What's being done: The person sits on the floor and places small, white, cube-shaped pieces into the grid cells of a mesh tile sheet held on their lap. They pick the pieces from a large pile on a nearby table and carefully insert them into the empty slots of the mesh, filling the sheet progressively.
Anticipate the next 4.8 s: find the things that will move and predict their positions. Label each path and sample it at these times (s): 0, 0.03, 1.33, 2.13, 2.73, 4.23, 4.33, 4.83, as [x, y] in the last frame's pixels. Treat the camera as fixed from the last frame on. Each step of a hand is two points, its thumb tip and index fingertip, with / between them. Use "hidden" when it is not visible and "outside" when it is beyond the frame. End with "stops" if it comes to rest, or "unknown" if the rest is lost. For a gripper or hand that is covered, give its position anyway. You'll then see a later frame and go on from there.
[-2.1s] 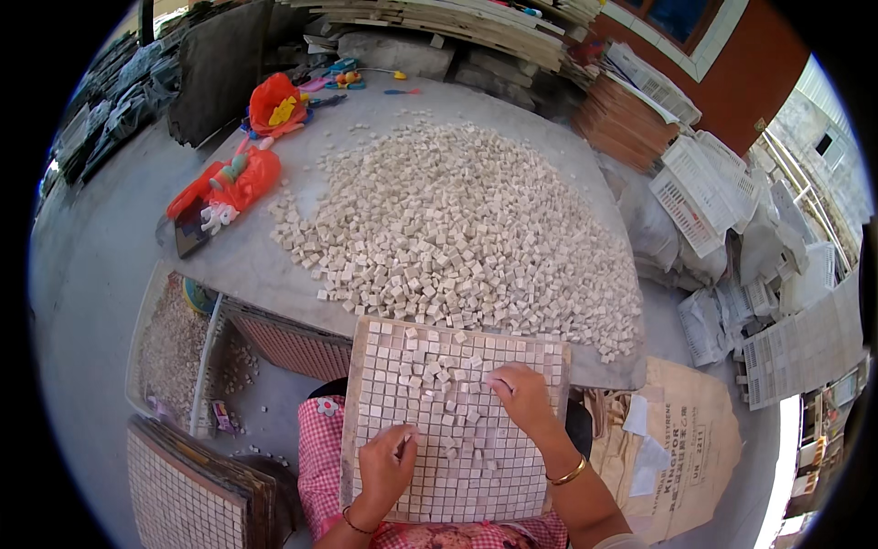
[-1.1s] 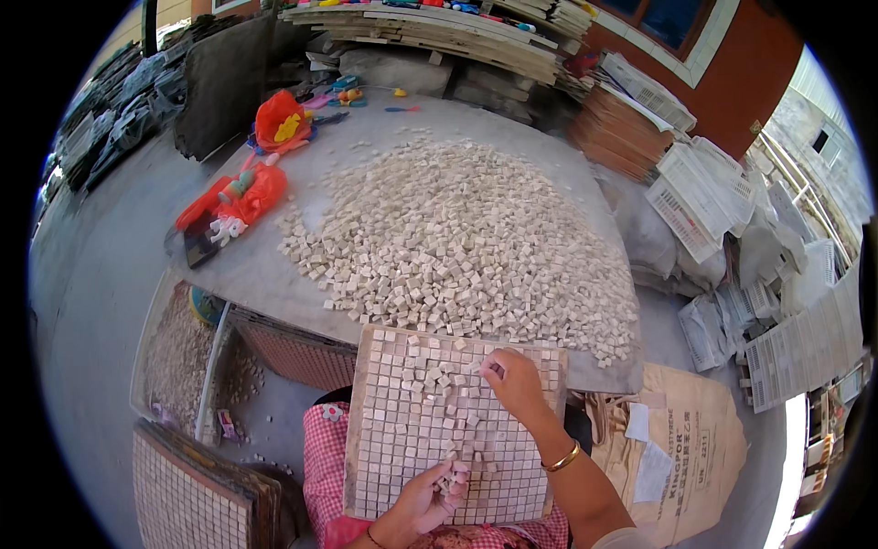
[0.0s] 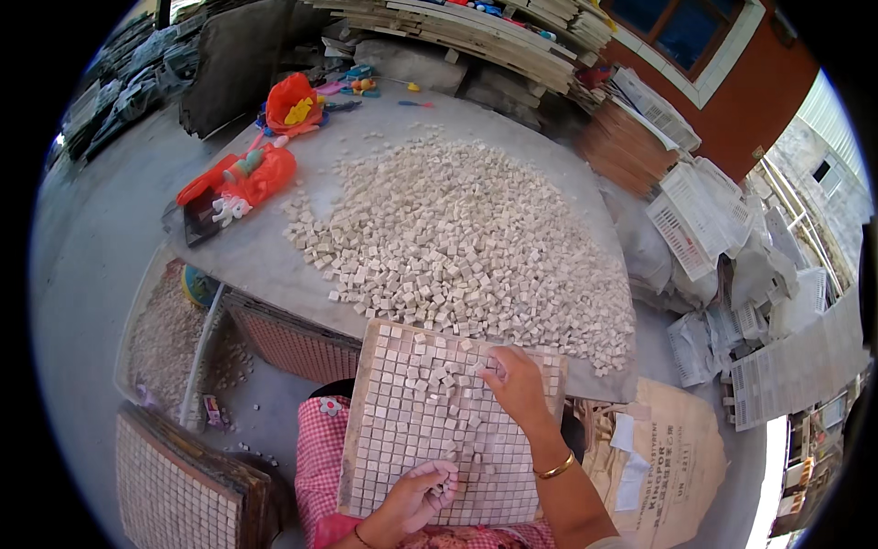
handful of small white tile cubes: [439, 487] [439, 487] [412, 472] [381, 363] [431, 346] [423, 372] [423, 357] [422, 338]
few small white tile cubes: [491, 365] [488, 369] [529, 383] [524, 442] [513, 452] [525, 449] stops
left hand: [443, 469]/[453, 470] [442, 470]/[452, 470] [403, 450]/[420, 455] [397, 360]/[398, 348] [440, 344]/[444, 331] [432, 379]/[431, 367] [431, 365]/[429, 355] [429, 340]/[431, 336]
right hand: [485, 370]/[490, 360] [482, 371]/[487, 360] [520, 381]/[523, 377] [514, 440]/[516, 437] [507, 451]/[506, 446] [515, 447]/[513, 446] stops

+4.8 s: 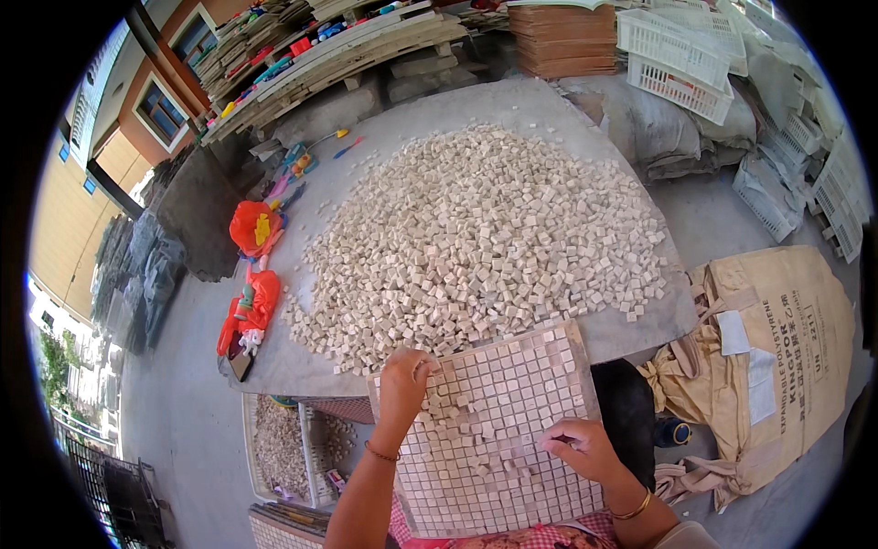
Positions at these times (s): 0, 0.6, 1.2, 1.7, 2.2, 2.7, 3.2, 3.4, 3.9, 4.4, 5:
handful of small white tile cubes: [421, 369] [418, 395] hidden hidden hidden [427, 456] stops
few small white tile cubes: [558, 441] [562, 441] [563, 440] [564, 438] [524, 434] [484, 393] [445, 364] [442, 361] [436, 364] [426, 374] [432, 388]
left hand: [430, 368]/[428, 363] [430, 394]/[420, 387] [450, 369]/[443, 358] [446, 365]/[442, 359] [446, 361]/[440, 356] [437, 447]/[437, 446] [442, 457]/[442, 454] stops
right hand: [545, 443]/[545, 441] [549, 443]/[547, 440] [549, 444]/[547, 441] [552, 441]/[550, 439] [512, 436]/[511, 430] [475, 401]/[475, 385] [439, 370]/[441, 360] [438, 368]/[436, 359] [431, 378]/[428, 361] [424, 384]/[421, 373] [427, 392]/[424, 382]

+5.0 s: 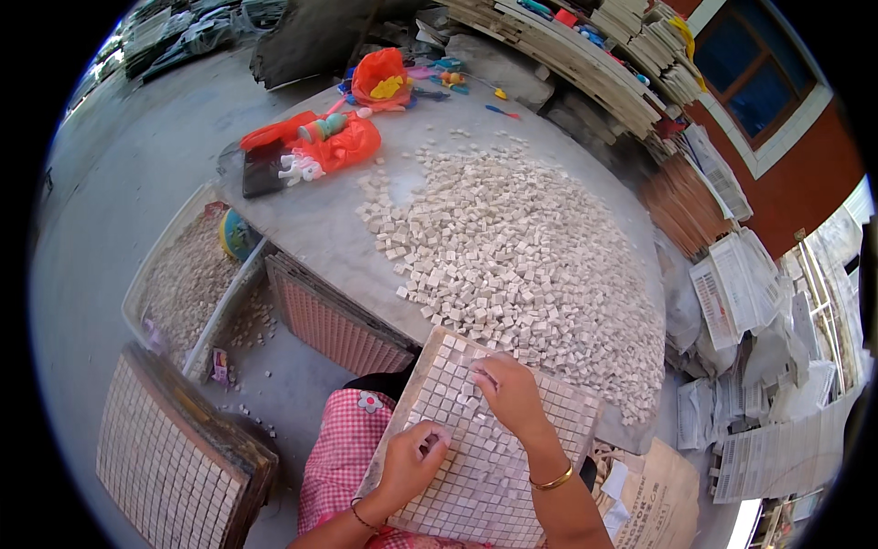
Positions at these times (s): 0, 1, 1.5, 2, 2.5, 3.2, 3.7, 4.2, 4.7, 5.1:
handful of small white tile cubes: [428, 443] [428, 448] [430, 448] [437, 455] [432, 456] [434, 458] [434, 460] [428, 459] [426, 459] [443, 459]
few small white tile cubes: [484, 377] [473, 362] [511, 356] [516, 366] [517, 378] [503, 367] [506, 371] [493, 354] [501, 382] [503, 394]
left hand: [444, 441]/[446, 439] [446, 447]/[446, 442] [444, 447]/[447, 442] [452, 455]/[453, 449] [449, 455]/[450, 451] [449, 459]/[452, 452] [450, 458]/[451, 452] [445, 456]/[445, 450] [444, 457]/[445, 453] [446, 442]/[458, 447]
right hand: [476, 378]/[479, 367] [460, 365]/[470, 356] [494, 358]/[497, 353] [499, 367]/[501, 362] [505, 376]/[509, 373] [493, 369]/[499, 363] [494, 377]/[501, 365] [489, 355]/[488, 345] [497, 382]/[498, 376] [496, 395]/[500, 388]

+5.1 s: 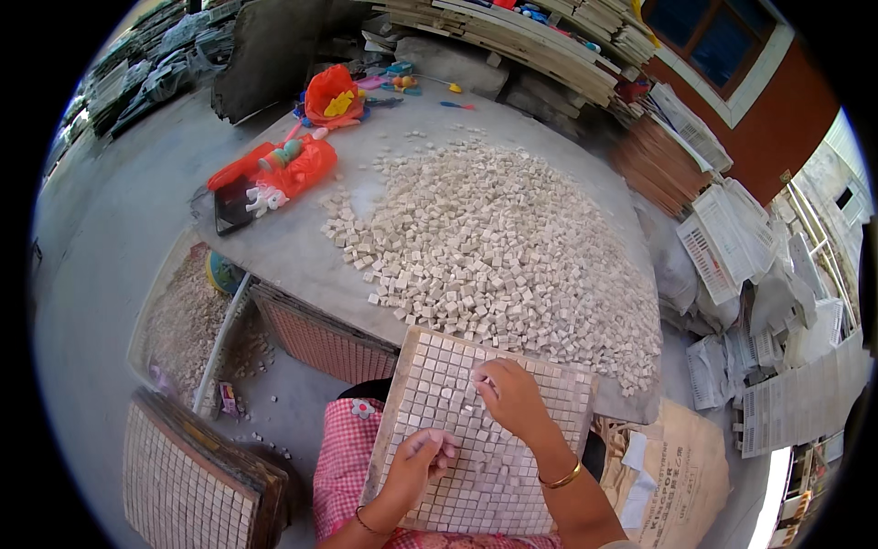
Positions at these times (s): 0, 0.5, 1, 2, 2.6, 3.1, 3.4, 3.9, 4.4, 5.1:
handful of small white tile cubes: [438, 454] [438, 423] hidden hidden hidden hidden hidden hidden hidden hidden
few small white tile cubes: [486, 383] [481, 394] [489, 379] [482, 374] [482, 377] [530, 466] [526, 468] [538, 472] [537, 467] [548, 477]
left hand: [438, 438]/[451, 441] [443, 413]/[454, 411] [453, 404]/[454, 389] [439, 396]/[438, 384] [452, 374]/[450, 360] [453, 370]/[453, 358] [434, 356]/[433, 347] [425, 387]/[428, 372] [424, 399]/[426, 388] [434, 386]/[440, 372]
right hand: [478, 385]/[481, 377] [476, 398]/[477, 385] [479, 381]/[477, 371] [471, 375]/[473, 363] [473, 379]/[478, 370] [518, 468]/[519, 461] [519, 469]/[516, 462] [537, 473]/[532, 468] [535, 470]/[529, 465] [567, 473]/[547, 474]

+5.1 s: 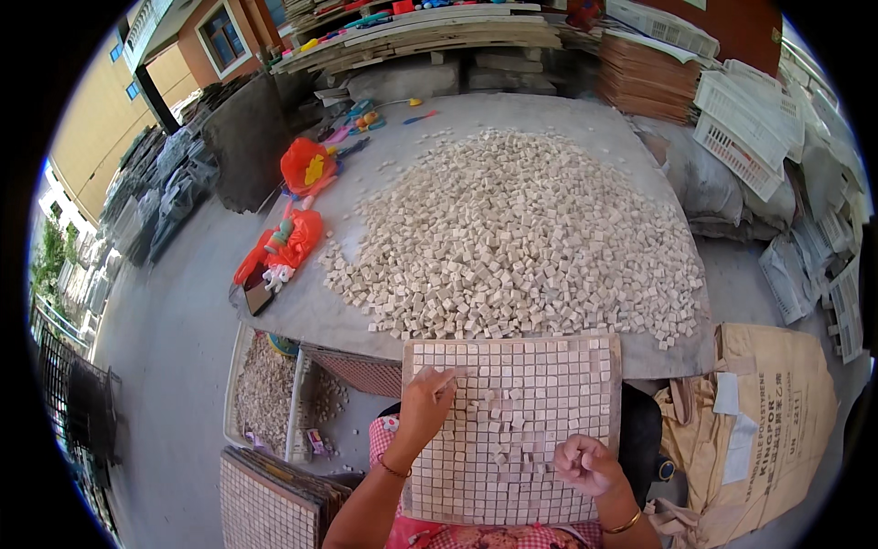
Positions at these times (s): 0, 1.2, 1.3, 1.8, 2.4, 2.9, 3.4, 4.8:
handful of small white tile cubes: hidden hidden hidden [450, 396] [432, 436] [435, 438] [437, 443] [437, 429]
few small white tile cubes: [571, 463] [478, 398] [486, 393] [497, 389] [482, 385] [482, 390] [490, 394] [501, 411]
left hand: [451, 388]/[454, 374] [444, 418]/[449, 406] [461, 406]/[461, 390] [454, 396]/[451, 394] [428, 427]/[434, 422] [430, 433]/[445, 416] [438, 438]/[449, 421] [450, 421]/[451, 410]
right hand: [590, 456]/[572, 460] [474, 399]/[477, 388] [478, 393]/[483, 389] [491, 387]/[488, 384] [479, 385]/[483, 382] [477, 391]/[477, 384] [484, 391]/[481, 381] [488, 410]/[486, 409]

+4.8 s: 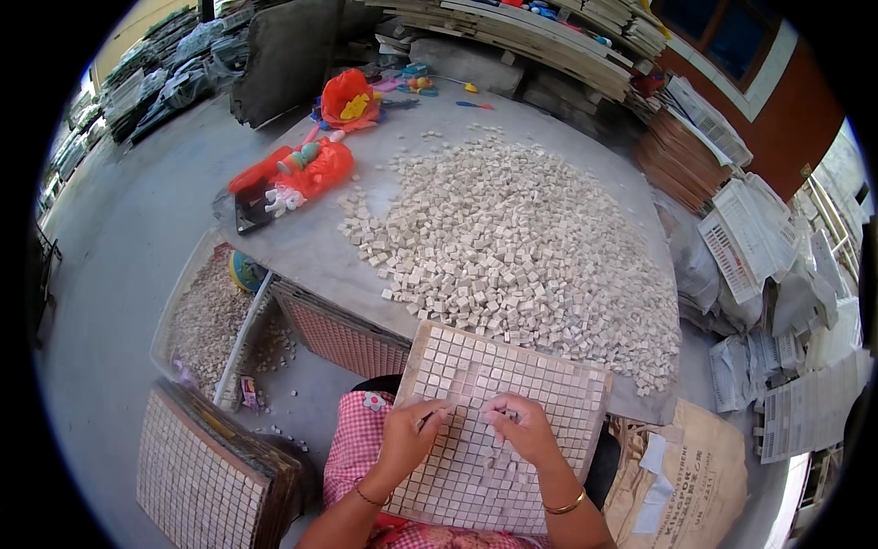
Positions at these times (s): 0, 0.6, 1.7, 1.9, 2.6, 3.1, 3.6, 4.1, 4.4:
handful of small white tile cubes: [427, 420] [413, 441] hidden hidden [404, 423] [416, 446] hidden hidden hidden
few small white tile cubes: [502, 416] [492, 416] [527, 462] [525, 463] [505, 464] [468, 423] [514, 450] [494, 416] [527, 415]
left hand: [443, 415]/[447, 403] [429, 434]/[431, 426] [448, 428]/[452, 419] [444, 427]/[447, 418] [408, 419]/[403, 420] [427, 445]/[427, 422] [416, 448]/[433, 421] stops
right hand: [490, 412]/[486, 411] [477, 422]/[476, 414] [537, 460]/[524, 455] [538, 463]/[523, 460] [495, 469]/[491, 463] [464, 426]/[466, 418] [513, 452]/[505, 451] [491, 417]/[495, 416] [526, 406]/[521, 402]

